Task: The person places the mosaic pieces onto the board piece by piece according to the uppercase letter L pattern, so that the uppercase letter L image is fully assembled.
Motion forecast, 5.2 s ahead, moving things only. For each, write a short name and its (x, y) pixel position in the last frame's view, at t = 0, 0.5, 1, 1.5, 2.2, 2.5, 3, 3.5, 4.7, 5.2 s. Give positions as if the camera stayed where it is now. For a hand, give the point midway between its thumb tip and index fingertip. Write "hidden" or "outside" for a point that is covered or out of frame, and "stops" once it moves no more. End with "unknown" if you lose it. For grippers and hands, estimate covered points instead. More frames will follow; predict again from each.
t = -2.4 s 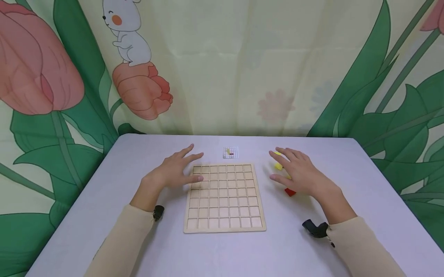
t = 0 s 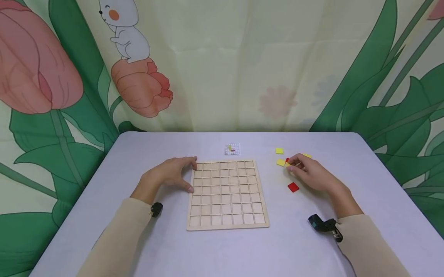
yellow square mosaic tile: (288, 164) (279, 160) (266, 156) (253, 153) (234, 157) (228, 157) (221, 168) stops
right hand: (291, 167) (281, 160) (267, 158) (254, 155) (236, 159) (230, 159) (220, 169) (218, 170) (231, 166) (246, 161)

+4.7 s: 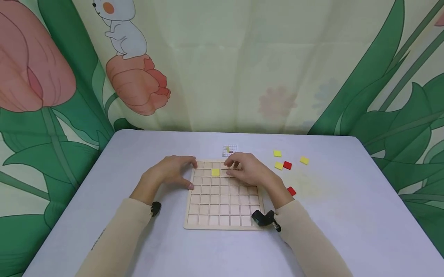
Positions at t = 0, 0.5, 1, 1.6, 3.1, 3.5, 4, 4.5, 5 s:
yellow square mosaic tile: (305, 161) (305, 161) hidden hidden (305, 160) (304, 162) (299, 162) (293, 162) (279, 159)
right hand: (229, 169) (244, 165) (269, 159) (289, 154) (306, 159) (306, 161) (302, 160) (296, 161) (282, 159)

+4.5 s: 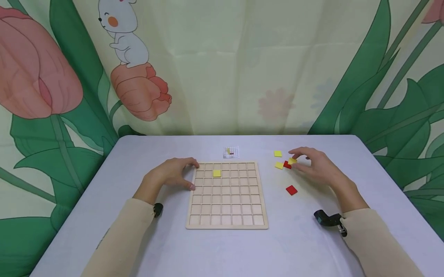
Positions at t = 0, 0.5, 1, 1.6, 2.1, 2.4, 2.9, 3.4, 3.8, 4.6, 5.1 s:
yellow square mosaic tile: (292, 161) (278, 157) (263, 160) (242, 164) (227, 172) (221, 176) (216, 179) stops
right hand: (295, 160) (281, 157) (264, 160) (243, 164) (228, 172) (221, 175) (215, 179) (216, 179) (225, 177) (258, 169) (277, 165)

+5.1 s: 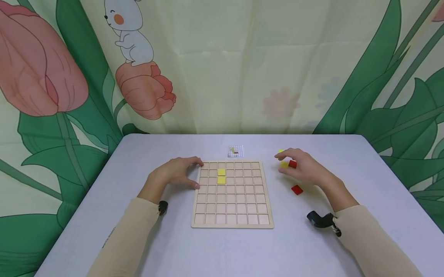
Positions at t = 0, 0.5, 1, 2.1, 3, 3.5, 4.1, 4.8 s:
yellow square mosaic tile: (284, 164) (284, 164) (284, 164) (277, 163) (254, 167) (240, 176) (229, 181) (222, 187)
right hand: (281, 165) (289, 166) (287, 166) (280, 167) (257, 171) (243, 179) (231, 185) (224, 190)

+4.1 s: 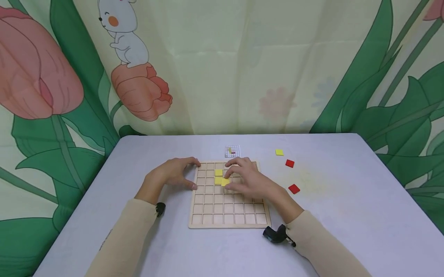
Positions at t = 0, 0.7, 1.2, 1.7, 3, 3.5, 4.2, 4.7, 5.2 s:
yellow square mosaic tile: (225, 182) (219, 187) stops
right hand: (228, 185) (221, 191) (221, 191) (222, 189) (259, 160) (272, 152) (280, 153) stops

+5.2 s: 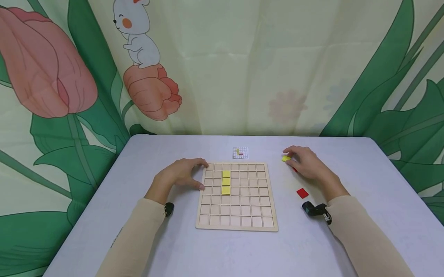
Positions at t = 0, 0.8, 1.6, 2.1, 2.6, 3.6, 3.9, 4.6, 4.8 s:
yellow square mosaic tile: (287, 158) (281, 163) (264, 168) (256, 165) (243, 169) (227, 194) (225, 198) stops
right hand: (289, 158) (283, 161) (267, 167) (258, 165) (244, 168) (226, 192) (224, 198) (230, 194) (234, 190)

